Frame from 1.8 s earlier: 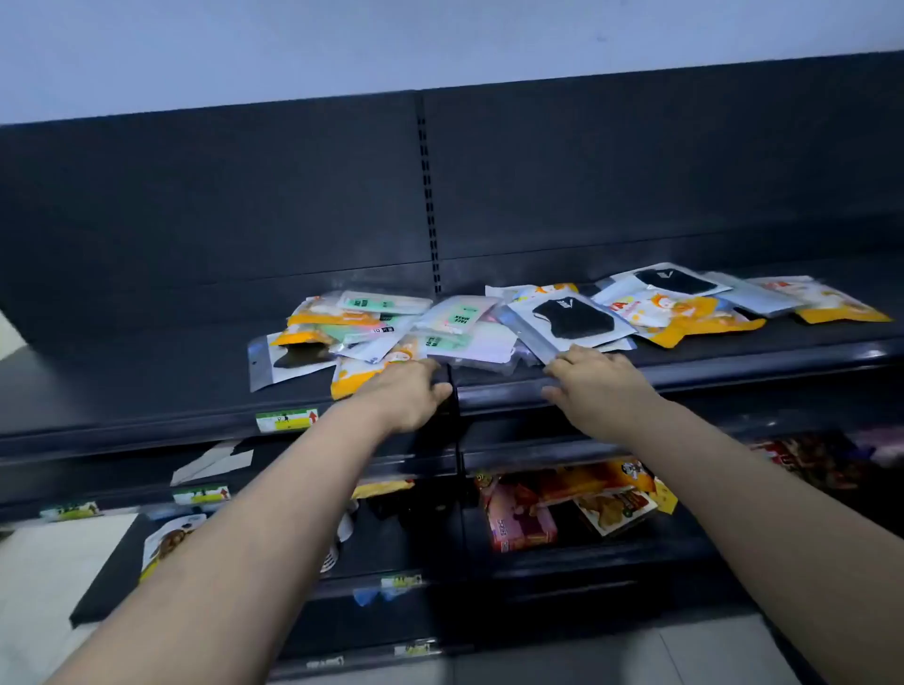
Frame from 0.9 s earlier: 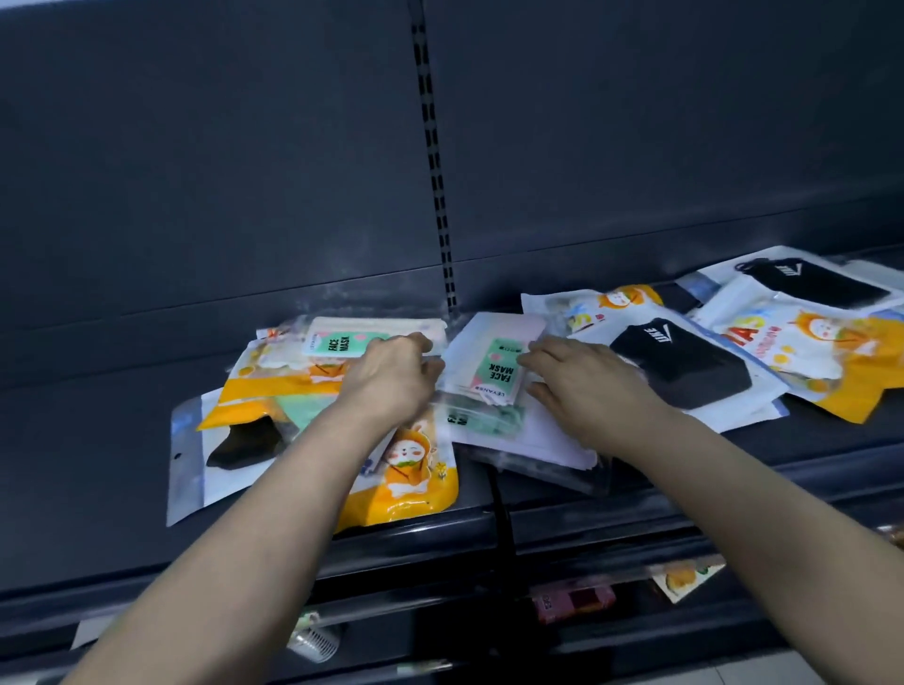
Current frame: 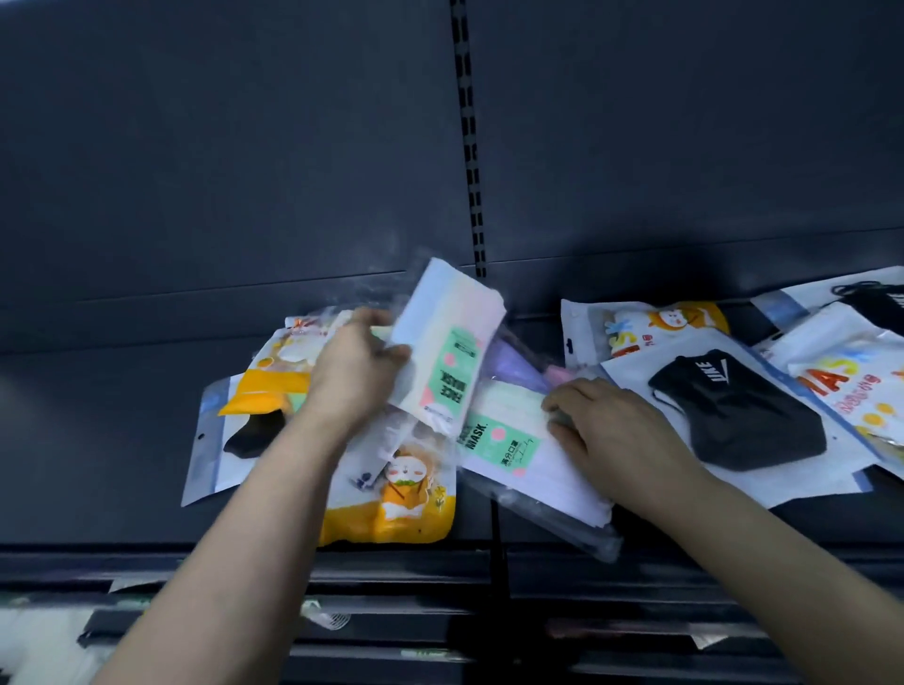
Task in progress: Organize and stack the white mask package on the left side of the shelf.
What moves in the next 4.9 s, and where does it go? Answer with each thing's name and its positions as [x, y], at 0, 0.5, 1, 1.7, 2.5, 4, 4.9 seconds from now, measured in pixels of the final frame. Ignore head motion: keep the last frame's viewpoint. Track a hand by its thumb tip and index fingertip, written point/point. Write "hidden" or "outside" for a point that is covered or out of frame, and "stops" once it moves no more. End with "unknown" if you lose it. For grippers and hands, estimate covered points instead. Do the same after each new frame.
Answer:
pastel face mask pack with green label: [442, 346] [405, 371] [380, 348] [245, 418] [224, 403] hidden hidden
lilac-white face mask pack with green label: [540, 459] [554, 456] [524, 361] [343, 369] [289, 392] [29, 458] [32, 456]
left hand: [406, 342]/[393, 322] [360, 369]/[349, 336] [336, 356]/[318, 323] [212, 397]/[225, 370] [171, 424]/[200, 382] outside/[24, 432] [280, 334]/[295, 321]
right hand: [555, 429]/[551, 412] [539, 441]/[564, 377] [589, 322]/[582, 297] [401, 353]/[394, 322] [334, 361]/[334, 325] [61, 441]/[62, 410] [408, 390]/[413, 343]

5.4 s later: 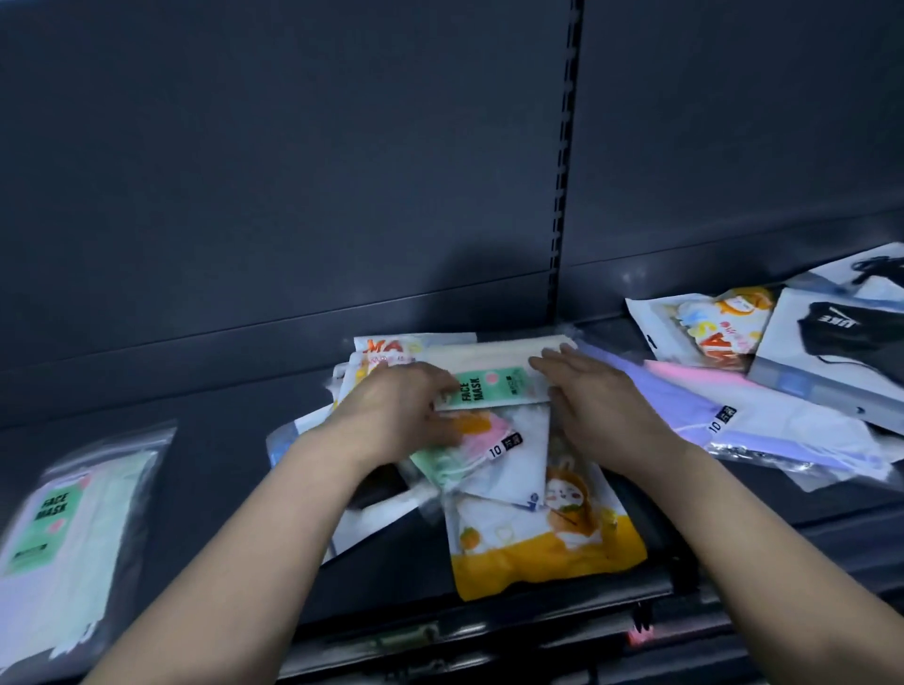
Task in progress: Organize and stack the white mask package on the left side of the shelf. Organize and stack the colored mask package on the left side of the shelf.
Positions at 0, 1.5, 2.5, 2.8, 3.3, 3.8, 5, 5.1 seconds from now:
cream face mask pack with green label and star: [501, 374] [560, 351] [580, 407] [588, 390] [560, 355] [439, 365] [119, 518] [106, 526]
white face mask pack with green label and blue characters: hidden [503, 433] [503, 433] [494, 451] [411, 401] [273, 452] outside outside
green and pink mask pack: [463, 445] [438, 412] [345, 404] [369, 422] stops
yellow cartoon mask pack: [410, 360] [574, 449] [559, 443] [571, 445] [584, 415] [596, 388] stops
left hand: [467, 429]/[460, 383] [457, 400]/[451, 392] [409, 411]/[417, 397] [500, 437]/[450, 409] [403, 379]/[384, 382] [264, 448]/[261, 441] outside outside
right hand: [561, 396]/[534, 361] [611, 341]/[607, 324] [639, 395]/[630, 370] [643, 386]/[638, 359] [611, 360]/[608, 339] [478, 365]/[474, 342] [66, 552]/[96, 515] [62, 544]/[92, 506]

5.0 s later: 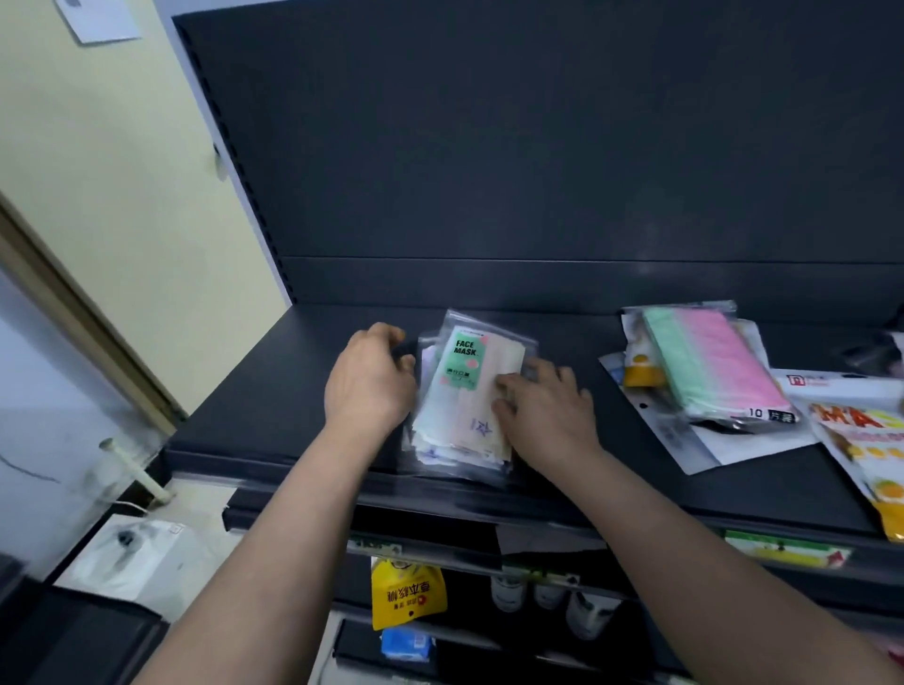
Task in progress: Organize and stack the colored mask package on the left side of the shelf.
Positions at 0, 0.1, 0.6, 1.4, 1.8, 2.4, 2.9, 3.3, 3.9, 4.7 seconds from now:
cream face mask pack with green label and star: [470, 391] [470, 393] [445, 388] stops
green and pink mask pack: [713, 364] [713, 364] [713, 364] [713, 364] [713, 364] [713, 364] [713, 364] [713, 364] [743, 380] [681, 354]
pink and purple mask pack: hidden hidden outside outside outside outside outside outside outside [882, 413]
left hand: [402, 347]/[394, 327] [417, 346]/[411, 328] [661, 354]/[651, 341] outside outside outside outside outside/[893, 349] [805, 381]/[733, 365] [698, 335]/[680, 329]
right hand: [498, 394]/[501, 376] [506, 385]/[509, 366] [811, 447]/[784, 420] outside outside outside outside outside outside outside

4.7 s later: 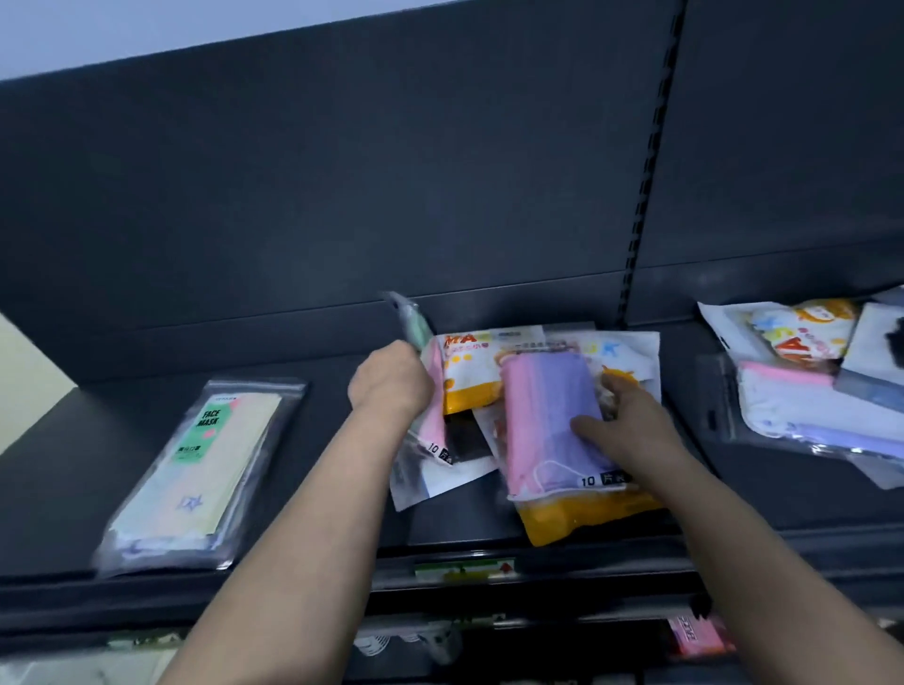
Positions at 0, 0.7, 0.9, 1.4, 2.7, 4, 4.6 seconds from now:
green and pink mask pack: [427, 384] [354, 439] [326, 455] [274, 437] hidden hidden hidden
pink and purple mask pack: [555, 419] [436, 409] [392, 414] [333, 407] [273, 473] stops
white mask pack with pink and purple edges: [819, 410] [819, 410] [819, 410] [819, 410] [819, 410] [777, 385] [729, 363]
left hand: [410, 371]/[410, 364] [327, 423]/[305, 415] [291, 445]/[273, 420] [243, 428]/[212, 410] [461, 408]/[467, 395] [764, 362]/[728, 372] [699, 333]/[675, 317]
right hand: [574, 420]/[603, 380] [448, 400]/[478, 355] [402, 406]/[434, 366] [352, 402]/[389, 361] [533, 450]/[504, 416] [856, 421]/[836, 395] [891, 429]/[855, 404]

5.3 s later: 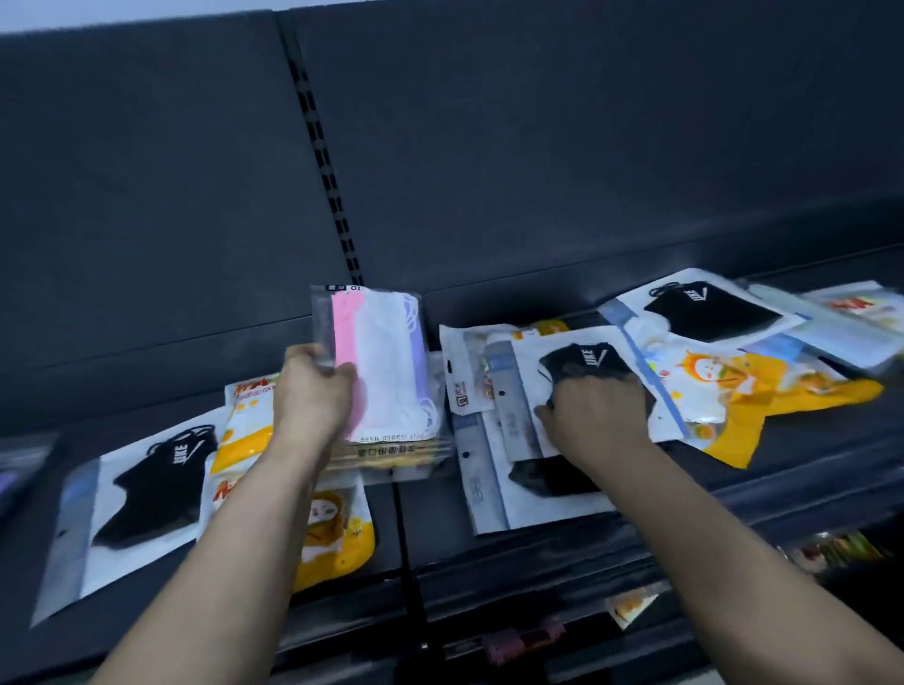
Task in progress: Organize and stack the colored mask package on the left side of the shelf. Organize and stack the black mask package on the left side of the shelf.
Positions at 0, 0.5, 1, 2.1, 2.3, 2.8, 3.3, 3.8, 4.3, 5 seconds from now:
white mask pack with pink and purple edges: [381, 370] [400, 377] [253, 430] [51, 462] [65, 466] outside outside outside outside hidden
black mask in white pack: [144, 497] [144, 497] [144, 497] [144, 497] [144, 497] [137, 499] [146, 512] [179, 504] [159, 512] [159, 512]
black mask in white pack: [586, 384] [667, 394] [641, 383] stops
yellow cartoon mask pack: hidden hidden [394, 407] [429, 389] stops
yellow cartoon mask pack: [250, 421] [250, 421] [250, 421] [263, 418] [286, 400] [255, 419] [255, 419] [290, 397] [294, 414] [294, 414]
left hand: [352, 364]/[337, 361] [365, 368]/[335, 360] [204, 433]/[185, 432] outside outside outside [117, 512]/[100, 488] [181, 506]/[193, 460] [267, 433]/[290, 406] [582, 407]/[563, 386]
right hand: [539, 396]/[561, 395] [579, 391]/[571, 367] [428, 423]/[406, 402] [208, 487]/[210, 460] [255, 456]/[270, 448] [142, 512]/[133, 501] [182, 494]/[174, 464] [316, 462]/[301, 431] [396, 443]/[376, 418] [640, 445]/[655, 398]

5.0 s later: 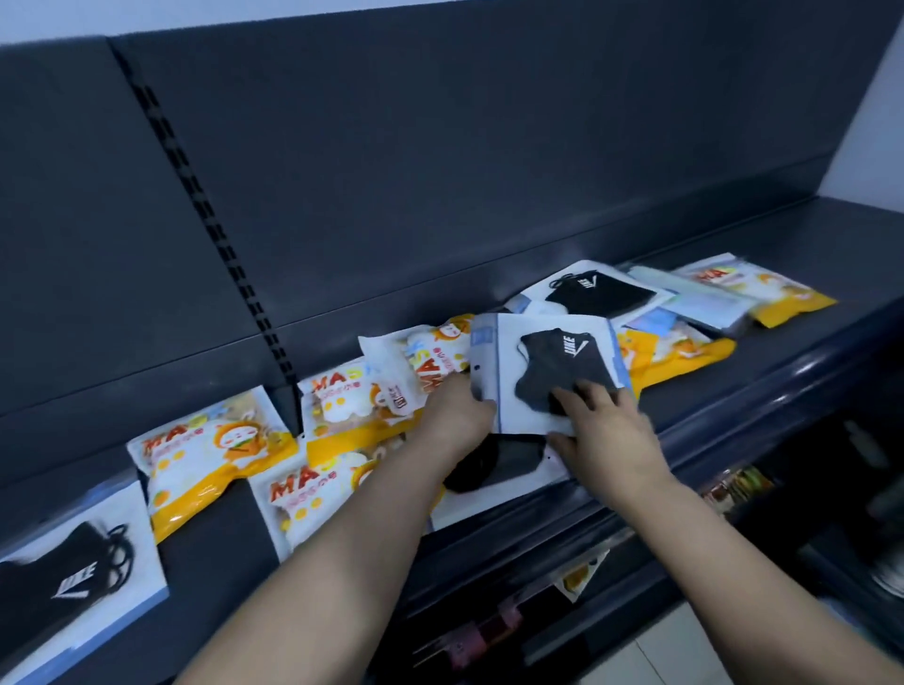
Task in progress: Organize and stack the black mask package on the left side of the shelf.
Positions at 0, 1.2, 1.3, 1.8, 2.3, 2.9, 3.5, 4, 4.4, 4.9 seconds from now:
black mask in white pack: [554, 371] [472, 379] [482, 387] [345, 380] [344, 408] [361, 404] [311, 351] [290, 364] [339, 431] [321, 471]
black mask in white pack: [494, 466] [494, 466] [494, 466] [494, 466] [469, 448] [498, 438] [522, 368] [488, 399] [465, 420] [458, 413]
yellow cartoon mask pack: [643, 353] [643, 353] [630, 347] [576, 354] [629, 331] stops
left hand: [491, 401]/[474, 384] [450, 344]/[450, 340] [464, 342]/[457, 340] [297, 356]/[289, 378] [287, 384]/[282, 389] [303, 375]/[296, 386] [262, 350]/[247, 377] [243, 358]/[236, 383] [291, 404]/[288, 403] [269, 438]/[258, 443]
right hand: [547, 427]/[556, 381] [595, 335]/[580, 314] [591, 337]/[578, 318] [472, 426]/[450, 414] [483, 433]/[469, 400] [500, 445]/[548, 397] [573, 369]/[558, 366] [555, 385]/[584, 432] [480, 395]/[491, 357] [463, 415]/[480, 379]

